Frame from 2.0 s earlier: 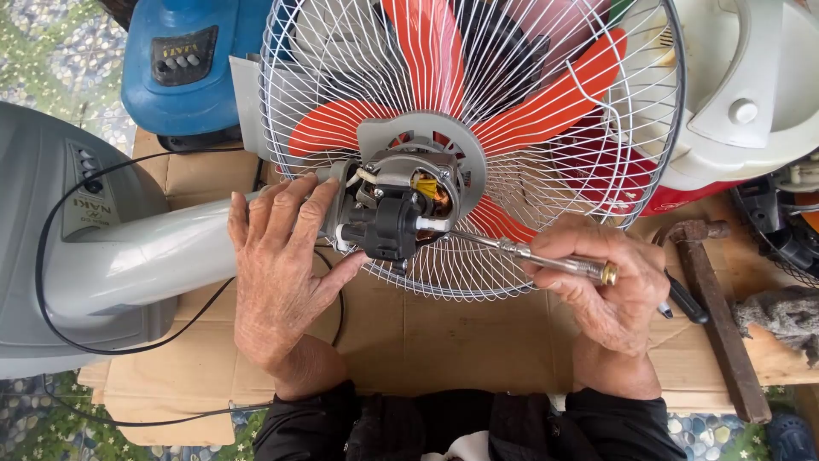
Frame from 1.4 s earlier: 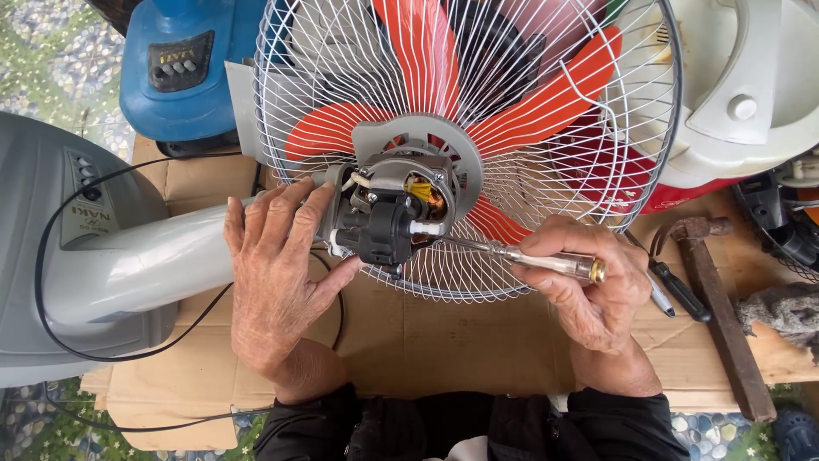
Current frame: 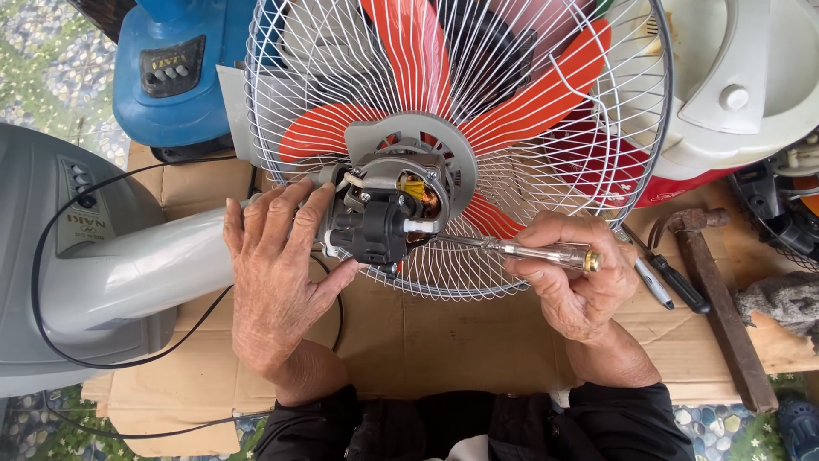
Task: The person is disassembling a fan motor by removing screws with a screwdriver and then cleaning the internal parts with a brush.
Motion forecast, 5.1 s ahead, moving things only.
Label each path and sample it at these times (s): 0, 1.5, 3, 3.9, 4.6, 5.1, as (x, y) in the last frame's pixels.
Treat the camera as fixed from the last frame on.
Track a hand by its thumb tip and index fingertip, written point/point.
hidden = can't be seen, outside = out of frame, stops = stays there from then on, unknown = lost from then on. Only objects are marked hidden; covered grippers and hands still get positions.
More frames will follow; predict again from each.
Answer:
clear-handled screwdriver with brass cap: (518, 250) (482, 294) (528, 276) (426, 330) (408, 319) (393, 319)
left hand: (365, 257)/(329, 191) (369, 259)/(332, 185) (368, 255)/(328, 185) (373, 358)/(334, 316) (377, 411)/(406, 387) (347, 429)/(386, 380)
right hand: (525, 260)/(537, 233) (473, 321)/(481, 293) (536, 297)/(545, 274) (419, 364)/(410, 360) (399, 353)/(400, 346) (384, 349)/(380, 340)

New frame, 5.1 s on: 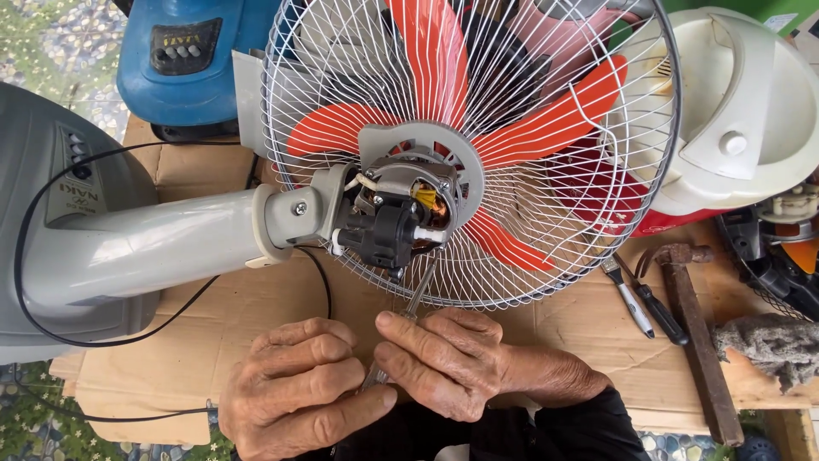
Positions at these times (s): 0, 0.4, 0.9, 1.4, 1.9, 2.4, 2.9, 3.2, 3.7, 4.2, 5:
clear-handled screwdriver with brass cap: (399, 328) (394, 324) (392, 327) (387, 321) (389, 325) (413, 331) (619, 151) (575, 164) (565, 169) (541, 165) (550, 155)
left hand: (351, 437)/(390, 389) (329, 435)/(377, 383) (392, 391)/(364, 376) (369, 369)/(358, 376) (358, 413)/(374, 385) (419, 381)/(390, 357) (398, 297)/(344, 209) (399, 297)/(355, 209) (400, 290)/(355, 209) stops
right hand: (385, 357)/(383, 347) (377, 339)/(382, 338) (379, 347)/(375, 337) (374, 345)/(363, 338) (378, 346)/(382, 346) (423, 327)/(416, 315) (626, 150)/(655, 121) (566, 160)/(621, 129) (537, 173)/(590, 137) (509, 178)/(551, 129) (518, 162)/(566, 125)

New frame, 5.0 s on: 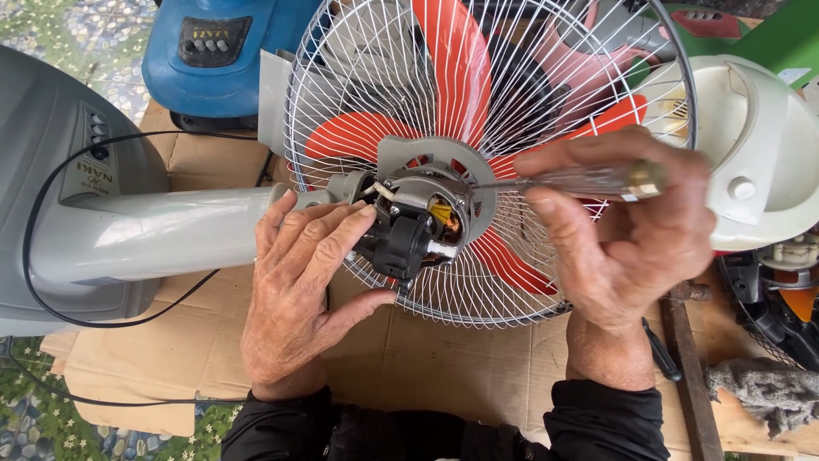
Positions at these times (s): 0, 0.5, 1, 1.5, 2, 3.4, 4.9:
clear-handled screwdriver with brass cap: (569, 182) (565, 196) (519, 202) (440, 235) (405, 206) (378, 240) (376, 246)
left hand: (403, 294)/(370, 211) (402, 293)/(371, 211) (404, 293)/(372, 211) (404, 290)/(370, 210) (401, 289)/(370, 208) (349, 295)/(304, 214) (370, 275)/(370, 223)
right hand: (538, 186)/(587, 155) (523, 201)/(585, 165) (481, 206)/(525, 174) (448, 228)/(430, 213) (390, 218)/(395, 183) (407, 220)/(389, 225) (384, 239)/(377, 248)

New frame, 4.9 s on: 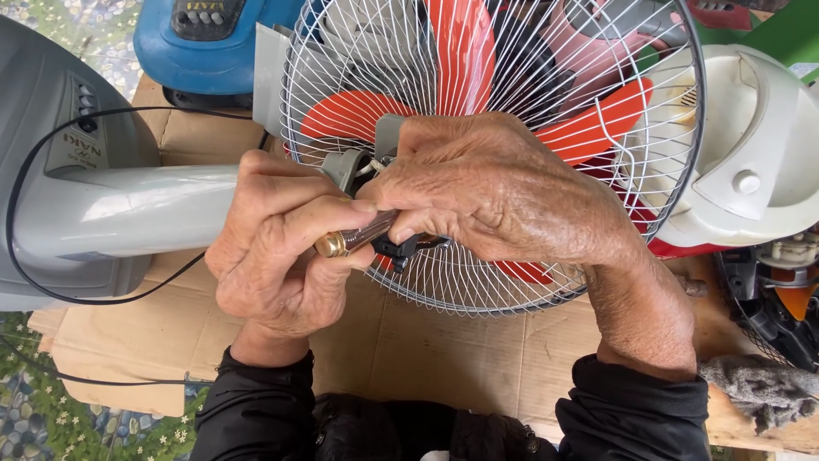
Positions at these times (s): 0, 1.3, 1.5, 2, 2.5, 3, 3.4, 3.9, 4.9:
clear-handled screwdriver with brass cap: (370, 229) (385, 218) (400, 211) (400, 219) (403, 217) (401, 224) (395, 227) (393, 226) (373, 224)
left hand: (363, 259)/(365, 205) (391, 260)/(357, 185) (401, 259)/(347, 191) (432, 231)/(339, 221) (396, 260)/(393, 189) (412, 267)/(369, 222) (416, 275)/(379, 210) (414, 259)/(366, 216) (373, 240)/(363, 214)
right hand: (379, 223)/(371, 232) (407, 224)/(380, 204) (449, 209)/(407, 183) (452, 208)/(445, 184) (456, 189)/(452, 184) (464, 190)/(449, 180) (459, 190)/(450, 180) stops

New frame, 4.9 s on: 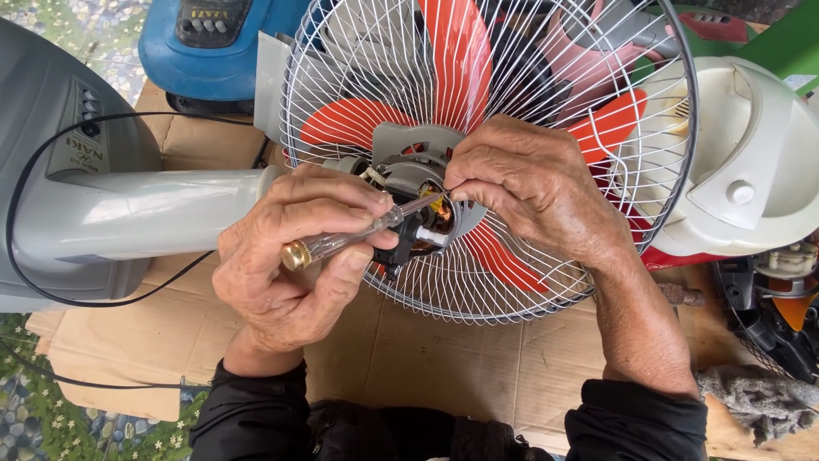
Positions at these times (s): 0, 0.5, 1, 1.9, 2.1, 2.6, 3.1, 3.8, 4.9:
clear-handled screwdriver with brass cap: (370, 227) (356, 233) (368, 236) (381, 248) (386, 252) (381, 250) (386, 255) (384, 255) (379, 256)
left hand: (370, 243)/(361, 217) (343, 259)/(337, 232) (363, 262)/(359, 237) (395, 271)/(377, 250) (409, 283)/(383, 256) (409, 292)/(387, 236) (417, 282)/(381, 253) (411, 285)/(380, 252) (413, 302)/(373, 248)

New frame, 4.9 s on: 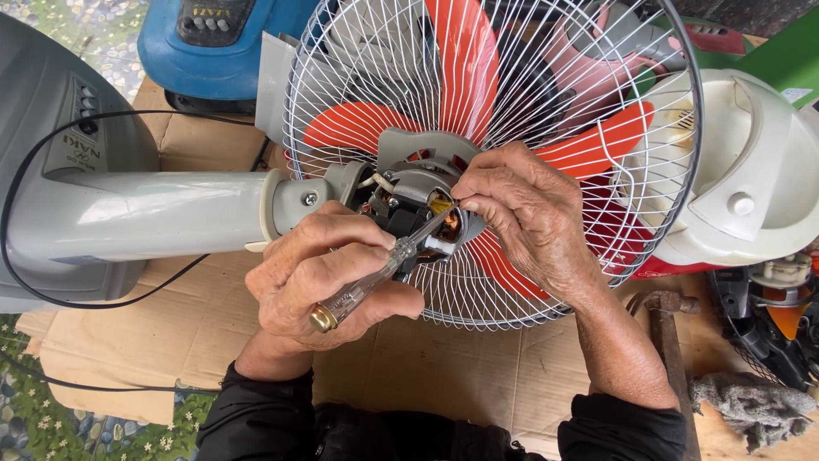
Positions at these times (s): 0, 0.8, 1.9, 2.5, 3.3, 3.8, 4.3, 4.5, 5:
clear-handled screwdriver with brass cap: (386, 264) (393, 267) (395, 260) (390, 260) (378, 259) (340, 276) (288, 309) (274, 329) (263, 327)
left hand: (421, 311)/(381, 257) (434, 321)/(389, 262) (421, 288)/(391, 258) (432, 308)/(373, 255) (400, 284)/(349, 268) (326, 306)/(307, 286) (220, 366)/(249, 321) (187, 406)/(223, 343) (172, 402)/(211, 343)

